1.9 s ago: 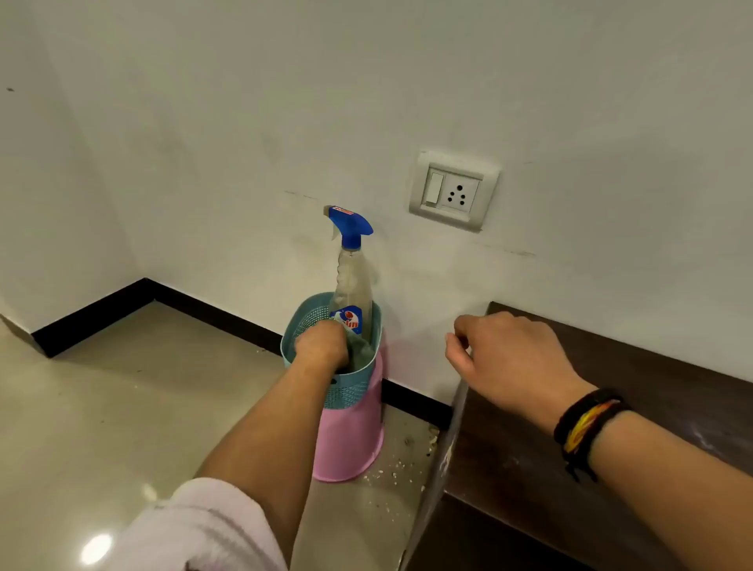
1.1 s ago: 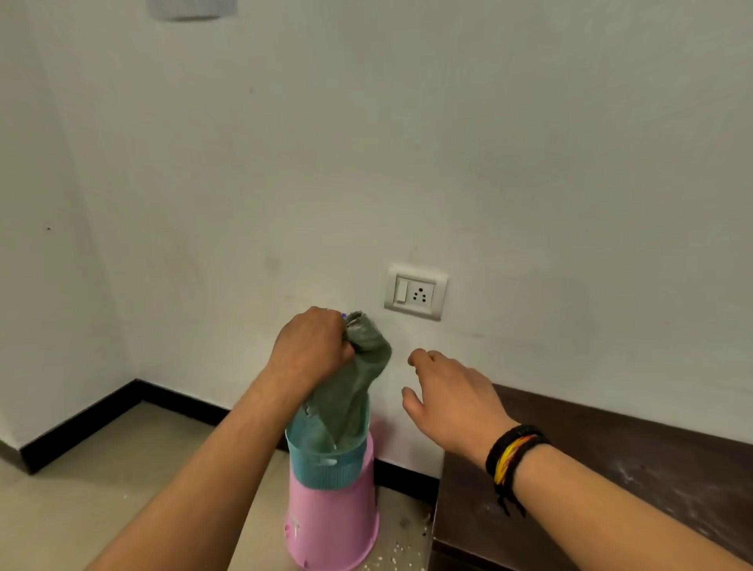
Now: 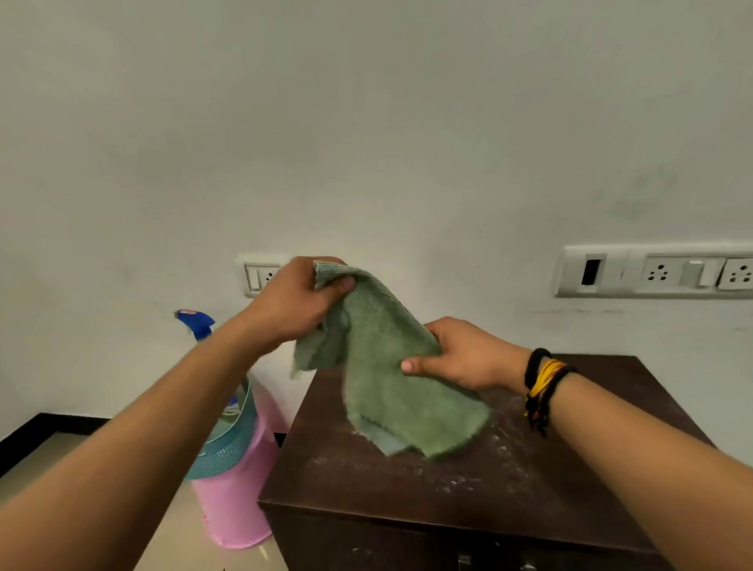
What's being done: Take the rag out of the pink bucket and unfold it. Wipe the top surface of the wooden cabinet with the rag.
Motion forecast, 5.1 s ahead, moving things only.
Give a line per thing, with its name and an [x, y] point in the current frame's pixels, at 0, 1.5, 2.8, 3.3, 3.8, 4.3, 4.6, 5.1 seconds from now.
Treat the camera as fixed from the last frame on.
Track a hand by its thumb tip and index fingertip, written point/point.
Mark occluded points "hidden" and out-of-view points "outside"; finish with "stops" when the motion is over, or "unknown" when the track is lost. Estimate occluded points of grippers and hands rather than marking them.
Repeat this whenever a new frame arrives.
light green rag: [388, 365] [331, 434] [354, 374] [364, 402] [395, 388] [357, 442] [370, 452] [429, 497]
left hand: [348, 278]/[354, 287] [369, 441]/[353, 398] [375, 372]/[373, 350] [395, 402]/[395, 374] [426, 389]/[425, 361] [392, 442]/[389, 404] [402, 452]/[392, 411] [467, 503]/[468, 455]
right hand: [396, 366]/[401, 359] [406, 418]/[409, 381] [424, 401]/[420, 373] [444, 403]/[434, 373] [460, 407]/[452, 376] [482, 429]/[471, 394] [482, 446]/[473, 409] [504, 452]/[492, 412]

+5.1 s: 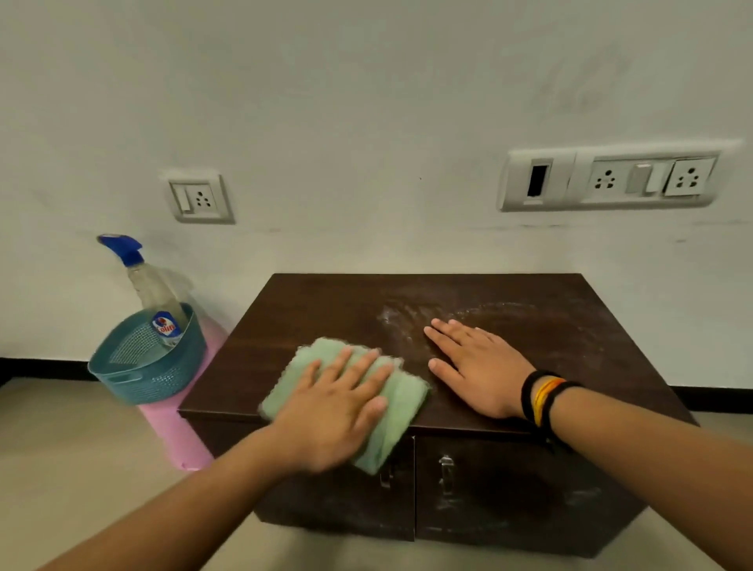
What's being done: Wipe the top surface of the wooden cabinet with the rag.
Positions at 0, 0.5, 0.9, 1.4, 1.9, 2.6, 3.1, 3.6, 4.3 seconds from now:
light green rag: [347, 398] [348, 328] [352, 312] [440, 338] [439, 296] [518, 296] [548, 326] [598, 385] [567, 414]
left hand: [382, 401]/[392, 360] [380, 322]/[378, 294] [383, 305]/[373, 284] [475, 339]/[466, 310] [469, 285]/[453, 269] [549, 288]/[542, 271] [603, 329]/[581, 300] [666, 398]/[649, 354] [602, 438]/[601, 383]
right hand: [430, 358]/[426, 324] [458, 340]/[453, 311] [505, 341]/[500, 310] [543, 340]/[539, 308] [577, 337]/[568, 306] [600, 335]/[595, 307] [637, 327]/[625, 302] [673, 318]/[622, 310] [590, 353]/[578, 328]

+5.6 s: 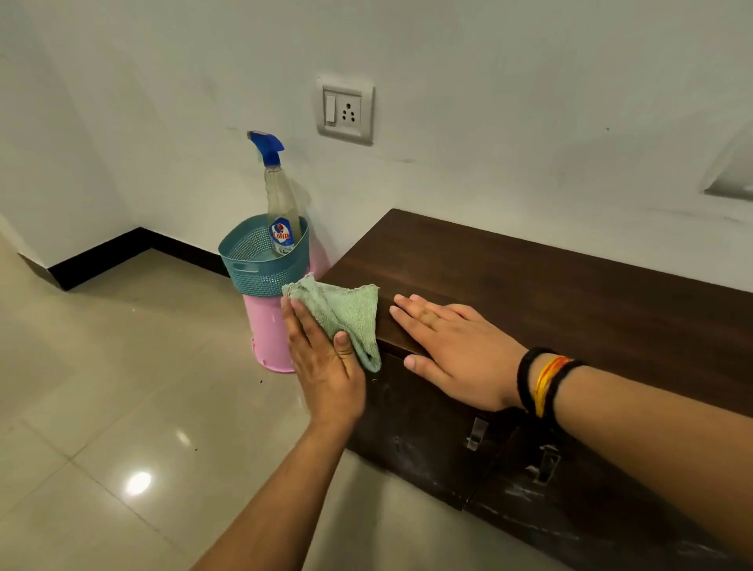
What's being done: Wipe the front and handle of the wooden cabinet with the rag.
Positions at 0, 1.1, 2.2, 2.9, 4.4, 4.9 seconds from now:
light green rag: [339, 318] [355, 407] [371, 428] [370, 376] [413, 440] [446, 482]
left hand: [337, 323]/[296, 298] [354, 392]/[325, 393] [362, 422]/[348, 429] [402, 378]/[361, 353] [425, 433]/[385, 428] [448, 467]/[419, 471]
right hand: [405, 352]/[393, 302] [409, 366]/[388, 305] [389, 357]/[359, 302] [389, 356]/[360, 303] [469, 387]/[439, 331] [472, 384]/[445, 331]

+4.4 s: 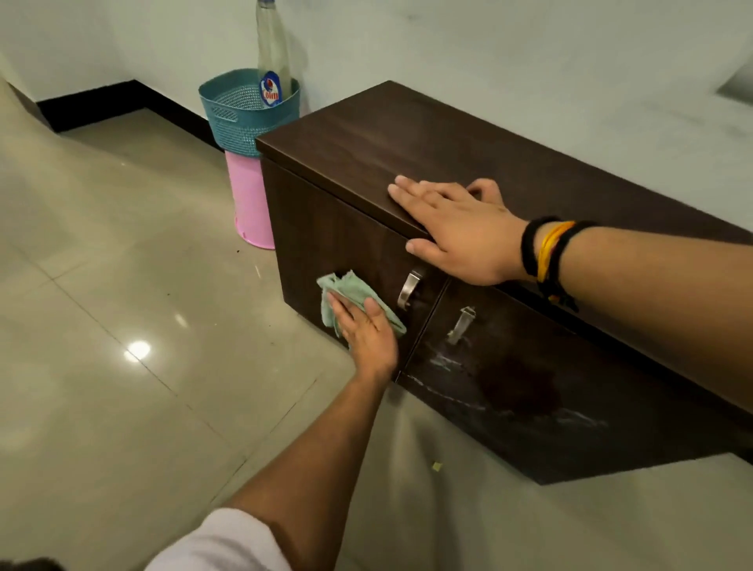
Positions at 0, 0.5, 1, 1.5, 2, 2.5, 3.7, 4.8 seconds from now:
light green rag: [356, 304] [383, 351] [413, 355] [402, 359] [503, 391] [543, 349] [460, 392] hidden
left hand: [368, 298]/[334, 291] [386, 337]/[361, 340] [421, 346]/[391, 343] [415, 356]/[385, 358] [544, 407]/[490, 373] [587, 388]/[566, 337] [480, 394]/[441, 374] unknown
right hand: [405, 238]/[390, 182] [408, 235]/[395, 183] [409, 237]/[396, 185] [522, 287]/[496, 238] [547, 300]/[520, 248] [612, 327]/[570, 280] [609, 337]/[571, 281] unknown

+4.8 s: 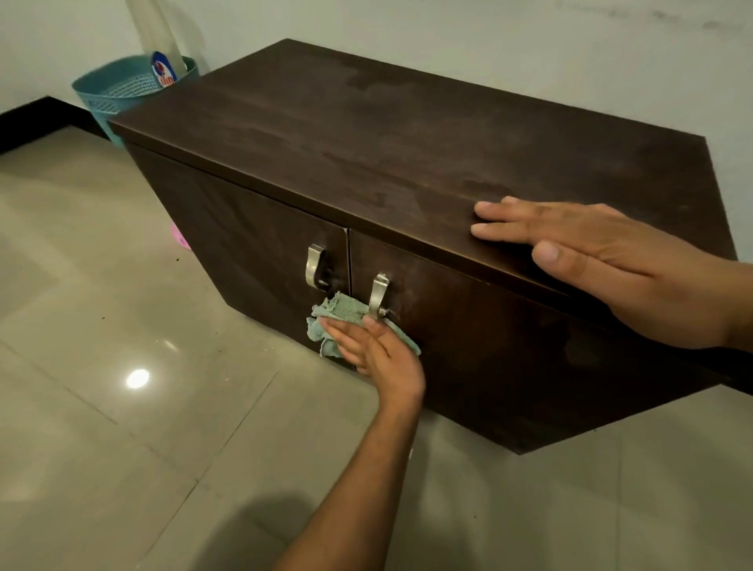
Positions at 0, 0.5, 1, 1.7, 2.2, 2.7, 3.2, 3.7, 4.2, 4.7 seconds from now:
light green rag: hidden [441, 337] [427, 349] [267, 297] [292, 265] [314, 288] [315, 294] [314, 285] [319, 272] [316, 282]

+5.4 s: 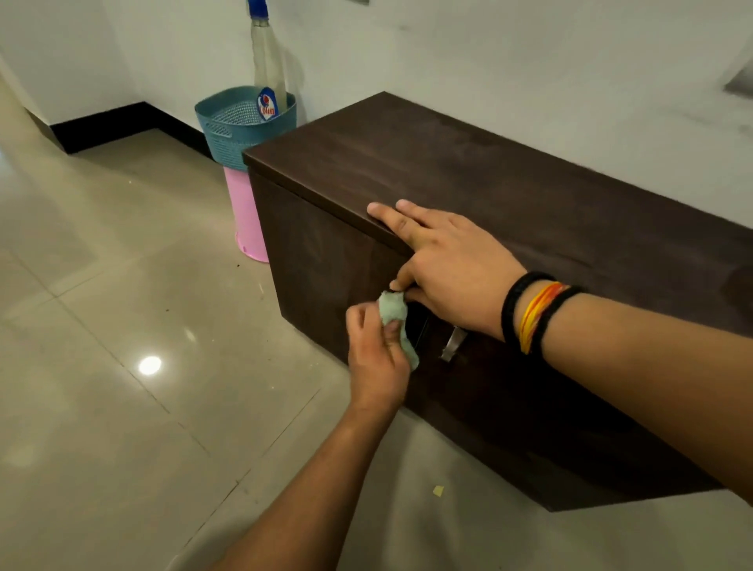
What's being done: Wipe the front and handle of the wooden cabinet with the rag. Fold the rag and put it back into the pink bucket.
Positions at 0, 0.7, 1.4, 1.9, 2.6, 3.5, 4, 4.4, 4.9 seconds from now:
light green rag: [397, 325] [429, 354] [445, 343] [449, 347] [449, 358] [439, 392] [429, 398] [481, 215] hidden
left hand: [389, 316]/[388, 316] [418, 343]/[419, 333] [440, 339]/[442, 338] [450, 342]/[443, 344] [449, 338]/[443, 344] [443, 380]/[429, 383] [445, 395]/[425, 393] [495, 123]/[505, 135] unknown
right hand: [398, 293]/[383, 288] [502, 334]/[474, 330] [486, 350]/[463, 355] [487, 356]/[465, 350] [483, 355]/[461, 350] [486, 350]/[467, 345] [470, 344]/[460, 344] [490, 207]/[493, 199] unknown

